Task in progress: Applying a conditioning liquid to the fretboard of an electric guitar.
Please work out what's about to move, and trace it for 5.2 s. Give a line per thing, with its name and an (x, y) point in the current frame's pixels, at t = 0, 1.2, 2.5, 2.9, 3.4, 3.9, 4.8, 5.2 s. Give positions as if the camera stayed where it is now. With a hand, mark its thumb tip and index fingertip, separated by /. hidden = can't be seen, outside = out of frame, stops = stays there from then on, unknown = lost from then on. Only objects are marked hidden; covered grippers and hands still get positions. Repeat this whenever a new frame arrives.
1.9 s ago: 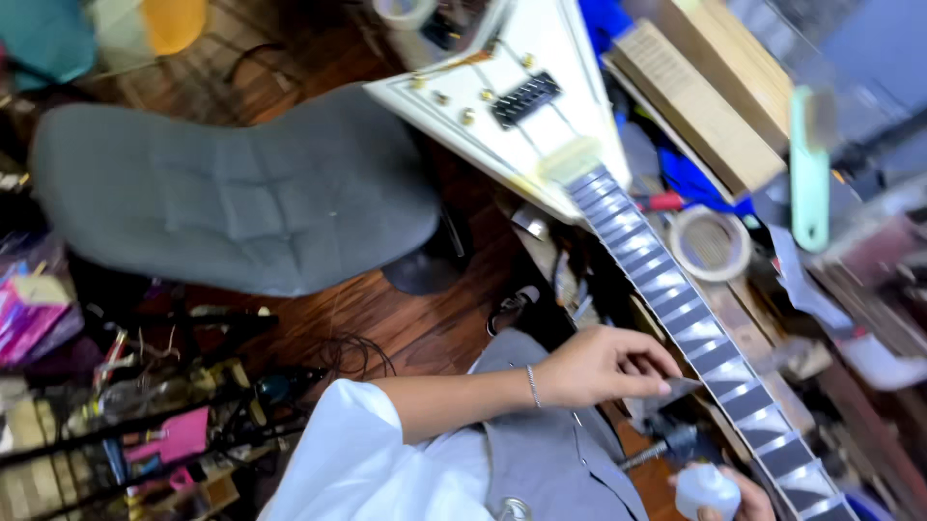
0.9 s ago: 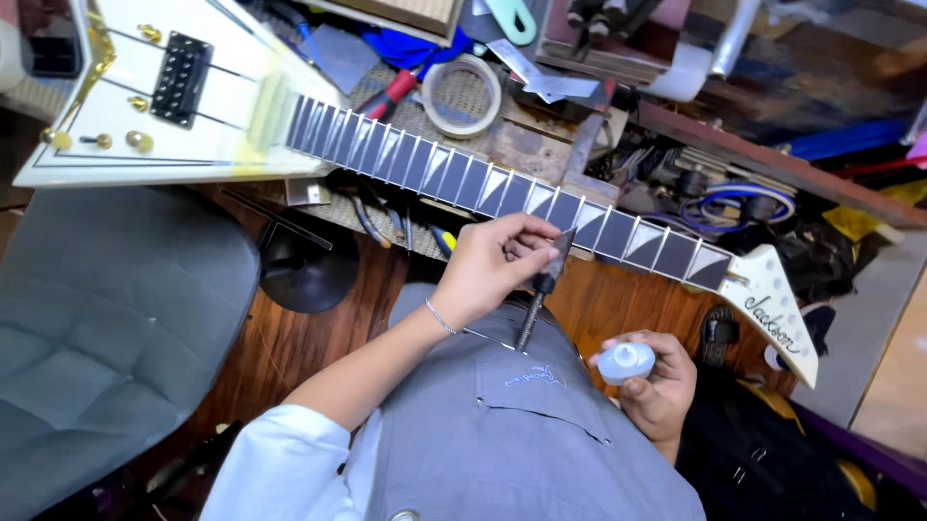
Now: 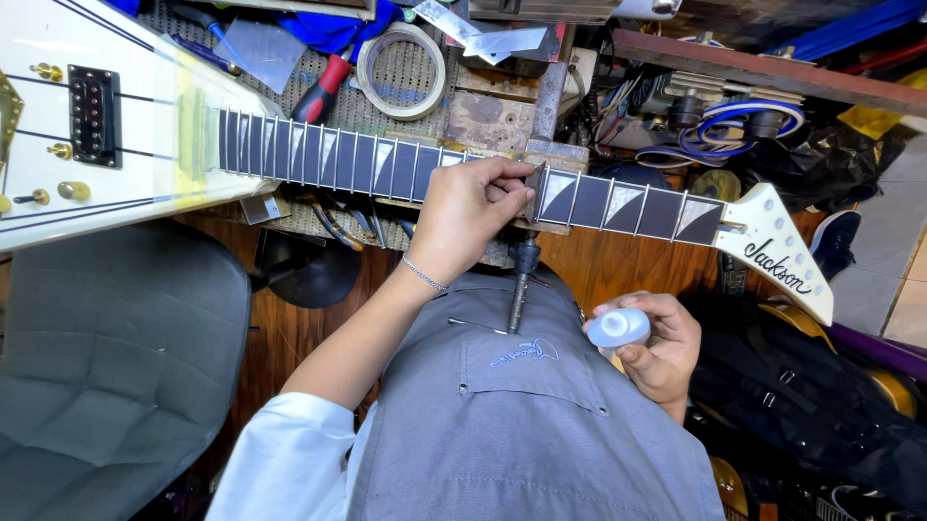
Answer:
small translucent squeeze bottle: (618, 329) (627, 328) (622, 323) (624, 318) (626, 312) (629, 314) (617, 310) (577, 298)
thin metal razor blade: (535, 190) (544, 170) (540, 194) (545, 159) (549, 134) (549, 118) (517, 238) (500, 267)
left hand: (523, 193)/(531, 172) (535, 173)/(541, 153) (531, 200)/(536, 183) (537, 164)/(543, 144) (540, 140)/(545, 123) (541, 128)/(545, 110) (509, 244)/(509, 215) (493, 271)/(493, 248)
right hand: (616, 351)/(622, 304) (622, 351)/(630, 303) (619, 347)/(628, 300) (624, 341)/(630, 298) (625, 332)/(633, 290) (629, 336)/(636, 292) (620, 324)/(626, 281) (563, 302)/(568, 266)

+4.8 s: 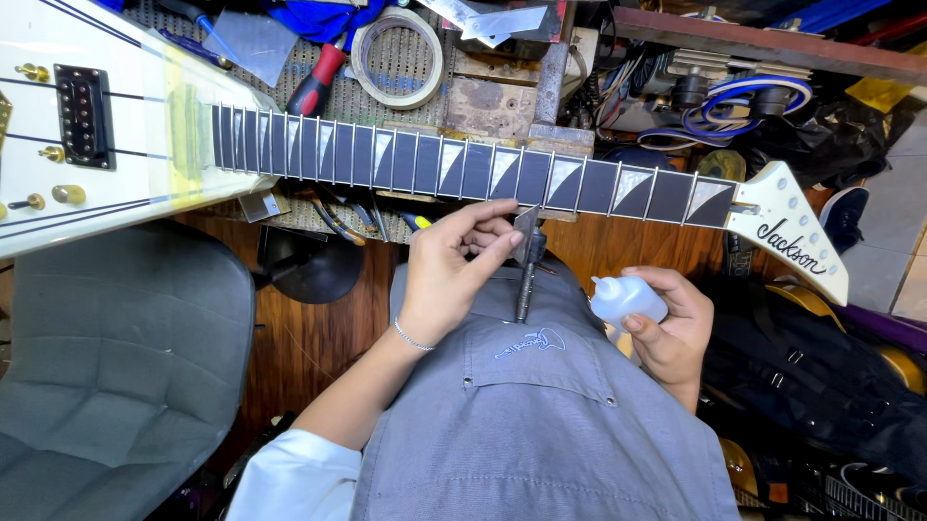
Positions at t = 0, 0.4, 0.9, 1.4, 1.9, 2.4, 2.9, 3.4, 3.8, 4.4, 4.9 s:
small translucent squeeze bottle: (627, 300) (586, 289) (582, 290) (586, 286) (586, 284) (581, 285) (578, 292) (573, 298) (568, 305) stops
thin metal razor blade: (524, 230) (508, 260) (498, 264) (500, 272) (499, 269) (499, 267) (497, 266) (496, 265) (493, 262) stops
left hand: (516, 236)/(515, 206) (500, 264)/(500, 241) (490, 266)/(493, 246) (491, 274)/(494, 257) (491, 272)/(496, 254) (486, 271)/(492, 253) (487, 269)/(490, 251) (485, 268)/(488, 251) (484, 267)/(488, 249) (479, 266)/(482, 248) (477, 265)/(480, 246)
right hand: (631, 314)/(636, 270) (572, 293)/(577, 256) (568, 292)/(571, 258) (571, 285)/(576, 255) (572, 283)/(577, 255) (565, 285)/(571, 255) (561, 293)/(562, 261) (560, 300)/(557, 270) (552, 309)/(549, 277) (550, 312)/(545, 280) (546, 313)/(541, 280)

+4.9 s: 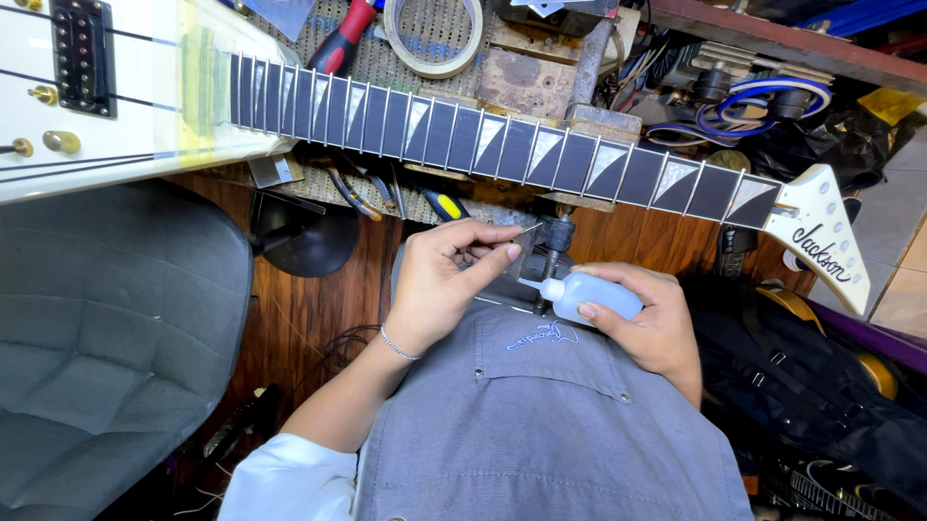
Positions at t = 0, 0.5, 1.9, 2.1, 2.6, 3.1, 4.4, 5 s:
small translucent squeeze bottle: (595, 297) (595, 296) (629, 284) (631, 283) (635, 282) (634, 288) stops
thin metal razor blade: (524, 245) (525, 248) (548, 155) (550, 153) (553, 154) (564, 127) (570, 103) (570, 100)
left hand: (512, 250)/(517, 230) (514, 253)/(518, 231) (538, 153)/(545, 132) (541, 155)/(548, 132) (545, 155)/(552, 135) (554, 135)/(562, 116) (559, 105)/(568, 91) (558, 106)/(566, 92)
right hand: (578, 304)/(574, 270) (580, 302)/(577, 268) (634, 282)/(630, 250) (634, 282)/(630, 248) (640, 283)/(636, 247) (636, 290)/(636, 254) (631, 297)/(632, 258) (634, 297)/(637, 258)

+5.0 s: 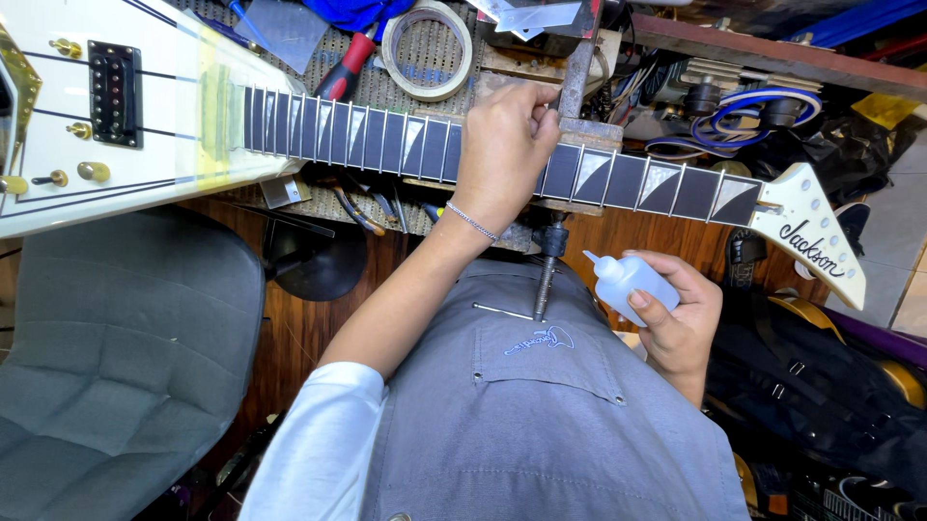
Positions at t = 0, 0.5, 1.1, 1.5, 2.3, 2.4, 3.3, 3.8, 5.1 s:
small translucent squeeze bottle: (636, 288) (637, 289) (640, 293) (637, 293) (646, 294) (647, 294) (633, 289) (615, 279) (607, 278)
thin metal razor blade: (558, 110) (541, 189) (543, 177) (534, 212) (533, 214) (534, 210) (527, 250) stops
left hand: (547, 116)/(554, 103) (531, 194)/(535, 178) (532, 179)/(538, 165) (527, 216)/(530, 202) (527, 224)/(531, 210) (527, 217)/(531, 203) (520, 251)/(521, 229) (521, 254)/(528, 242) (513, 253)/(520, 238)
right hand: (630, 293)/(633, 257) (642, 288)/(640, 253) (649, 292)/(646, 257) (645, 295)/(643, 258) (655, 294)/(651, 259) (657, 294)/(654, 259) (625, 289)/(628, 255) (601, 277)/(609, 248) (591, 279)/(597, 248)

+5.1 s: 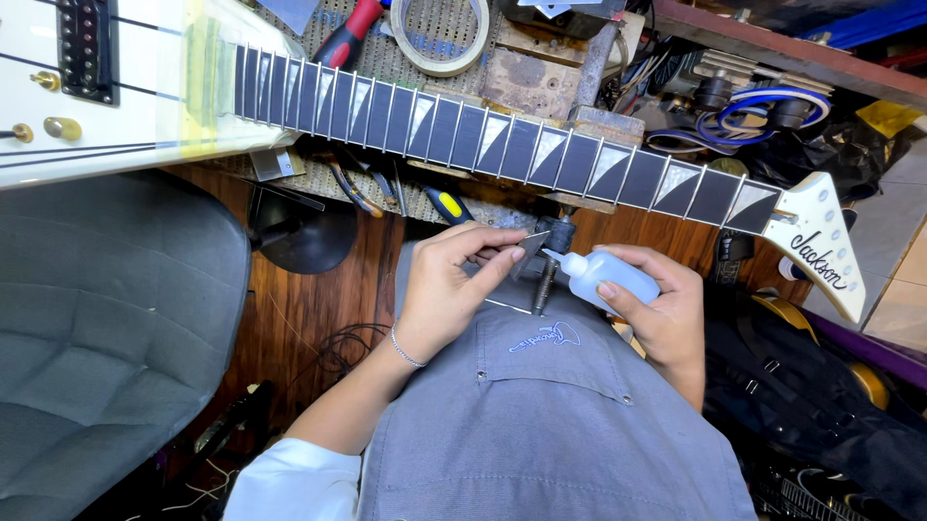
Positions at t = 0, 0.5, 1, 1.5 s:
small translucent squeeze bottle: (611, 281) (606, 290) (598, 295) (599, 295)
right hand: (596, 281)/(603, 249) (589, 290)/(595, 258) (581, 296)/(583, 265) (582, 298)/(584, 265)

